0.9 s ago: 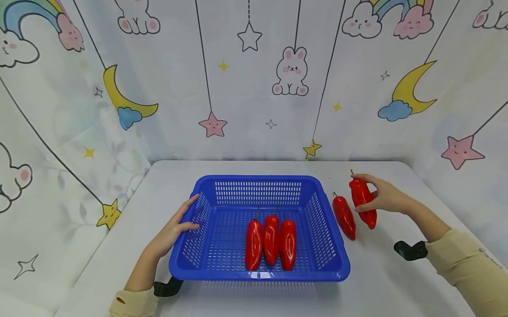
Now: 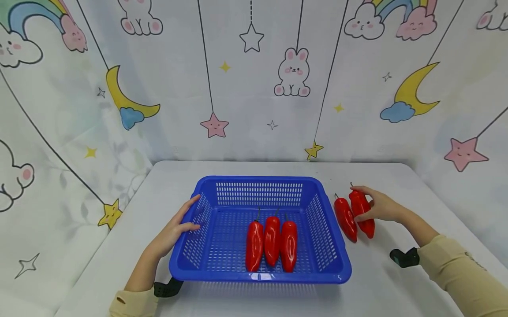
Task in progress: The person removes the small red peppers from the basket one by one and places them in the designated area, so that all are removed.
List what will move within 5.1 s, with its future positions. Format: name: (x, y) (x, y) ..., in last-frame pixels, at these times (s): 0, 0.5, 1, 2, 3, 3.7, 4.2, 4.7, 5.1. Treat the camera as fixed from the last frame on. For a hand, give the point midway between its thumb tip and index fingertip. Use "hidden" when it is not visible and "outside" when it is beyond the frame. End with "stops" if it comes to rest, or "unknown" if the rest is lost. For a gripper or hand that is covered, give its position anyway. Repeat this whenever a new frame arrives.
right hand: (355, 205) (356, 209) (353, 212) (352, 212) (357, 194) (352, 177) (338, 174) (325, 172) (319, 169)

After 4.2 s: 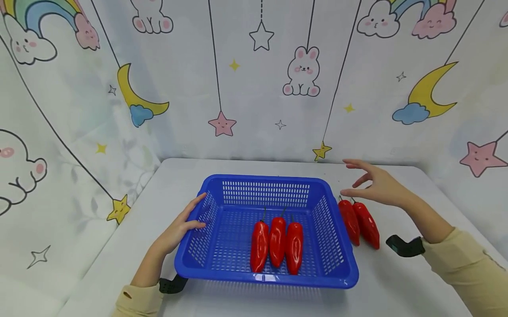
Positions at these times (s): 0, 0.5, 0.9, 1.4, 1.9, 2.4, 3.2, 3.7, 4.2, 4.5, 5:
right hand: (347, 176) (334, 174) (328, 170) (314, 170) (295, 172) (281, 177) (260, 188) (251, 200) (248, 214) (248, 221) (248, 229)

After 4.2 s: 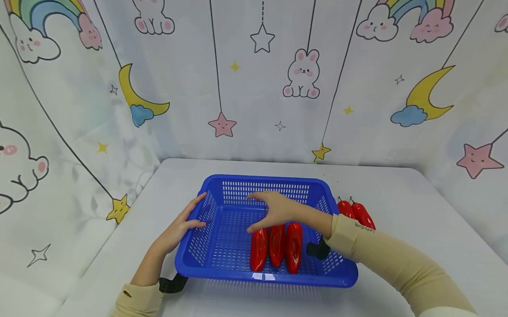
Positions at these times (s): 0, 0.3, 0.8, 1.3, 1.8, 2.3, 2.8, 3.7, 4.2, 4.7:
small red pepper: (259, 247) (259, 247) (259, 247) (259, 247) (259, 247) (258, 248) (257, 247) (257, 242) (262, 224) (273, 213)
right hand: (248, 214) (248, 221) (248, 229) (246, 236) (247, 240) (246, 242) (243, 243) (246, 234) (253, 215) (263, 202)

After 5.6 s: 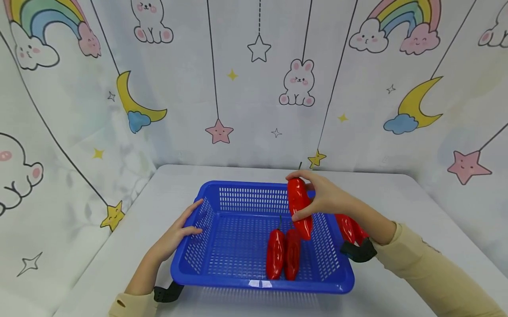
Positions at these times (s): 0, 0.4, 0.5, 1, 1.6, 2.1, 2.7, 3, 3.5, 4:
small red pepper: (300, 208) (320, 206) (325, 207) (344, 208) (362, 209) (369, 209) (378, 211) (381, 214) (382, 217) (380, 222)
right hand: (291, 197) (312, 195) (317, 195) (337, 196) (355, 198) (363, 198) (372, 200) (375, 202) (375, 206) (372, 210)

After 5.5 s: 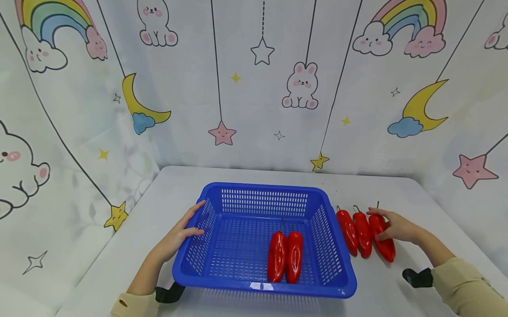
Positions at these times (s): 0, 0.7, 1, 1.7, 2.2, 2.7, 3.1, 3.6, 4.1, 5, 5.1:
right hand: (374, 227) (371, 227) (372, 223) (381, 207) (375, 197) (361, 194) (352, 194) (342, 193) (333, 195) (322, 193) (321, 193)

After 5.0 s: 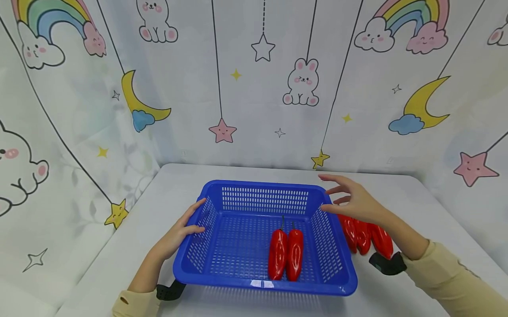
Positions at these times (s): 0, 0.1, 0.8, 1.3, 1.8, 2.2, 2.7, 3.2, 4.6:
right hand: (323, 191) (322, 191) (313, 193) (302, 193) (293, 194) (281, 200) (268, 210) (263, 223) (259, 243)

